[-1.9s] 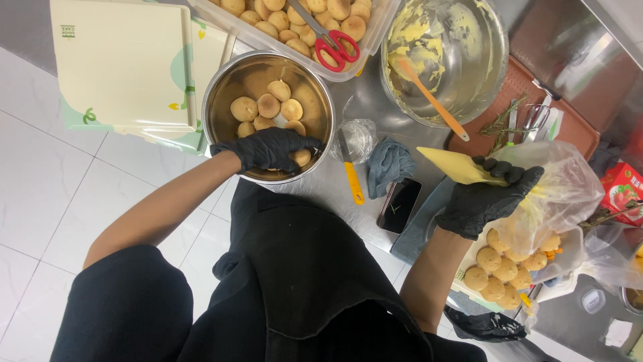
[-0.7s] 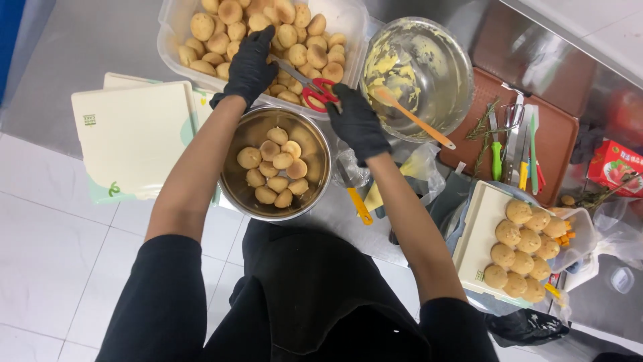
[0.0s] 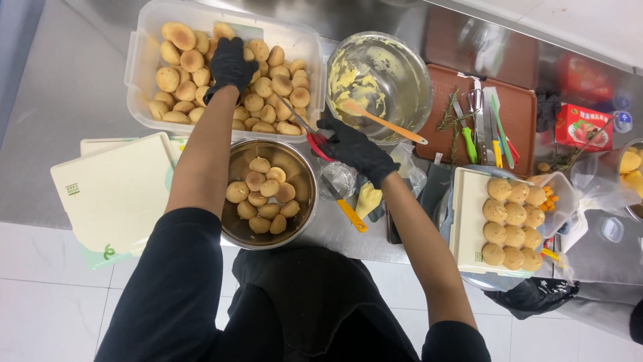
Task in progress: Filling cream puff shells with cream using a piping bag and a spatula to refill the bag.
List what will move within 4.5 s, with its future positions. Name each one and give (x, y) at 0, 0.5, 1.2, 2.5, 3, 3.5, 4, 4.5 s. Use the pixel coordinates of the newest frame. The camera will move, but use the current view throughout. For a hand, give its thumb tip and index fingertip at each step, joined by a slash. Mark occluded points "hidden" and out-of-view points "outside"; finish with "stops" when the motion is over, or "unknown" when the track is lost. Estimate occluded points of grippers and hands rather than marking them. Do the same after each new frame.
red-handled scissors: (310, 134) (348, 187) (351, 231) (349, 234) (356, 240) (375, 228) (362, 237) (341, 252)
golden cream puff shell: hidden (276, 109) (287, 159) (267, 174) hidden hidden hidden hidden
golden cream puff shell: hidden hidden hidden hidden hidden (327, 135) (310, 168) (244, 193)
left hand: (259, 69)/(244, 41) (260, 98)/(279, 79) (269, 135)/(298, 134) (269, 177)/(267, 165) (303, 119)/(293, 100) (320, 147)/(329, 113) (310, 184)/(316, 146) (256, 207)/(263, 183)
right hand: (315, 153)/(320, 124) (354, 211)/(336, 191) (370, 247)/(364, 236) (363, 239)/(357, 251) (374, 248)/(366, 249) (393, 235)/(362, 224) (377, 255)/(364, 244) (360, 277)/(351, 258)

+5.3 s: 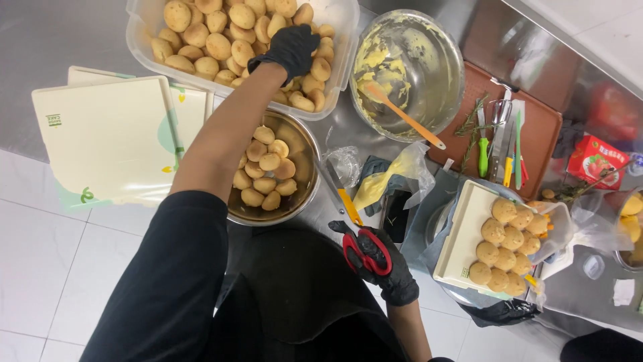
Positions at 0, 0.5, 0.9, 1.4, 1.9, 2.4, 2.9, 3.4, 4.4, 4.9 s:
piping bag of yellow cream: (394, 176) (394, 176) (394, 176) (394, 176) (395, 181) (422, 197) (493, 196) (478, 217) (463, 215) (463, 215)
red-handled scissors: (355, 225) (372, 210) (359, 215) (337, 121) (298, 88) stops
golden cream puff shell: hidden (327, 110) (326, 140) (272, 142) (296, 182) (339, 197) (355, 211) stops
left hand: (314, 49)/(318, 27) (320, 74)/(343, 102) (312, 126)/(329, 110) (251, 112)/(280, 122) (286, 172)/(306, 161) (342, 212)/(342, 173) (358, 232)/(361, 192) (361, 235)/(359, 192) (363, 233)/(362, 181) (363, 235)/(363, 182)
right hand: (354, 258)/(363, 236) (388, 220)/(356, 208) (365, 219)/(350, 209) (337, 141)/(344, 121) (388, 192)/(382, 188) (417, 192)/(404, 191) (523, 189)/(495, 210) (507, 220)/(447, 233) (479, 220)/(433, 224) (481, 221)/(437, 219)

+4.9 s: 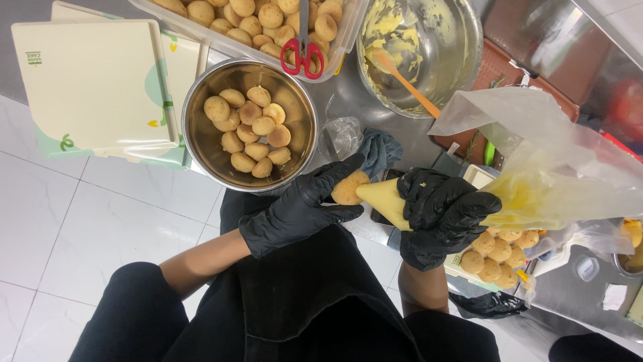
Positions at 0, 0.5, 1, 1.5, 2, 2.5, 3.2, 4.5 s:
piping bag of yellow cream: (472, 201) (476, 160) (473, 171) (451, 172) (478, 174) (481, 228) (472, 225) (478, 194)
golden cream puff shell: (217, 109) (217, 109) (217, 109) (274, 141) (346, 181) (352, 198) (355, 197) (315, 158)
golden cream puff shell: (350, 188) (343, 191) (248, 155) (237, 146) stops
left hand: (355, 215)/(362, 157) (340, 214)/(355, 167) (251, 170)/(247, 148) (224, 111)/(225, 105) (349, 209)/(365, 157) (361, 222)/(371, 174) (363, 221)/(372, 171) (316, 178)/(326, 145)
right hand: (487, 213)/(438, 206) (537, 138)/(503, 166) (503, 172)/(494, 174) (464, 167)/(465, 150) (518, 157)/(480, 199) (495, 231)/(435, 230) (473, 225)/(411, 234) (517, 173)/(488, 212)

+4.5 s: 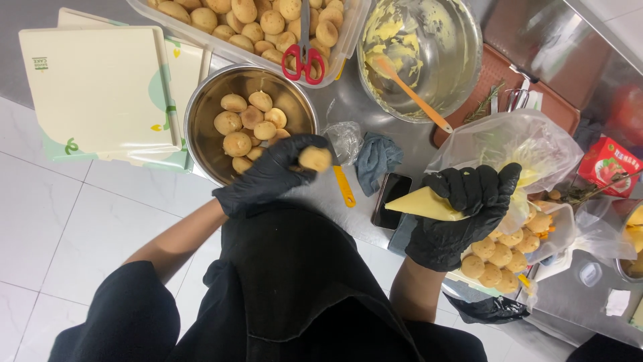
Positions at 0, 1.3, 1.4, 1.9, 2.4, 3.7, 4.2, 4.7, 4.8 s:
piping bag of yellow cream: (477, 191) (458, 164) (465, 166) (467, 194) (468, 223) (453, 175) (446, 161) (443, 158) (443, 154)
golden cream puff shell: (234, 103) (315, 156) (328, 172) (335, 197) (338, 199) (344, 184) (346, 174) stops
golden cream puff shell: (314, 158) (285, 145) stops
left hand: (316, 178)/(326, 145) (295, 150)/(332, 129) (314, 160)/(345, 149) (330, 162)/(351, 190) (334, 161)/(360, 194) (337, 147)/(367, 175) (332, 153)/(353, 150) (327, 149)/(353, 152) (337, 152)/(356, 150)
right hand: (516, 171)/(488, 210) (468, 152)/(457, 148) (486, 159)/(459, 161) (489, 192)/(433, 217) (408, 180)/(420, 201) (443, 172)/(414, 172) (432, 158)/(394, 176) (417, 162)/(383, 179) (416, 159)/(385, 177)

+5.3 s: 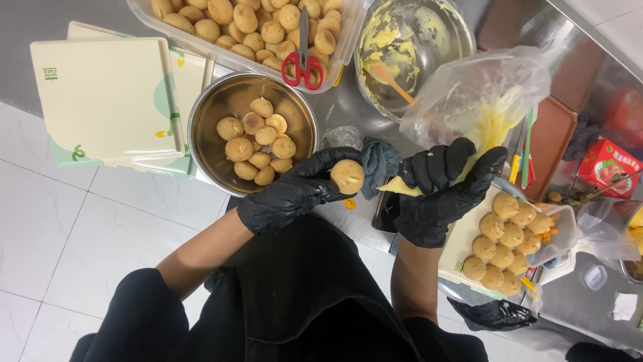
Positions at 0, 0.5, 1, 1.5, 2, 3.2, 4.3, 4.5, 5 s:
piping bag of yellow cream: (470, 156) (484, 180) (520, 211) (483, 179) (469, 171) (394, 160) (405, 161) stops
red-handled scissors: (302, 55) (302, 55) (302, 55) (302, 55) (302, 55) (302, 55) (310, 62) (332, 67) (346, 183)
golden cream puff shell: (347, 177) (358, 122) (318, 119) (280, 116) (267, 108) (300, 128) stops
golden cream puff shell: hidden hidden hidden hidden hidden hidden hidden outside (314, 61)
left hand: (341, 191)/(355, 157) (363, 144)/(359, 102) (366, 95)/(372, 82) (278, 135)/(275, 102) (267, 121)/(266, 99) outside outside outside (305, 10)/(325, 30)
right hand: (504, 154)/(456, 181) (512, 179)/(471, 200) (539, 219)/(493, 229) (468, 186)/(439, 161) (433, 181)/(430, 157) (365, 169)/(392, 163) (301, 74)/(313, 60) (339, 85)/(331, 68) (367, 192)/(339, 177)

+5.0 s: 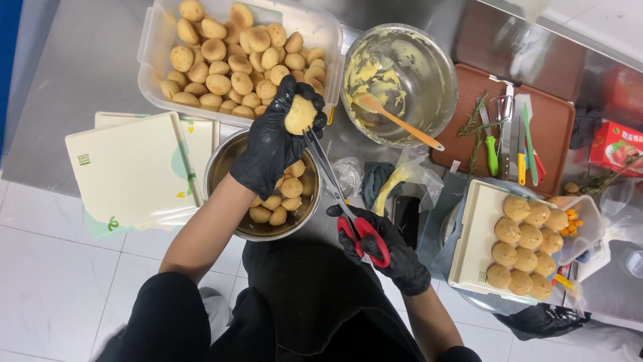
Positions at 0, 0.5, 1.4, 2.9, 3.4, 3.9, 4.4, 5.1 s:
piping bag of yellow cream: (402, 179) (402, 179) (402, 179) (402, 179) (402, 179) (402, 179) (396, 183) (439, 196)
red-handled scissors: (348, 214) (358, 223) (368, 224) (378, 219) (378, 219) (415, 269) (396, 219) (387, 221)
golden cream puff shell: (300, 115) (312, 131) (288, 163) stops
golden cream puff shell: hidden hidden hidden (277, 44) (310, 87) hidden hidden hidden
left hand: (283, 80)/(303, 91) (298, 116)/(317, 114) (269, 139)/(293, 150) (291, 59)/(277, 41) (306, 71)/(323, 75) (357, 133)/(359, 127) (408, 158)/(396, 164) (402, 168)/(415, 169)
right hand: (368, 218)/(344, 207) (375, 244)/(364, 225) (398, 233)/(381, 224) (409, 229)/(388, 227) (403, 210)/(366, 214) (415, 282)/(408, 271) (393, 226)/(404, 217) (489, 233)/(488, 202)

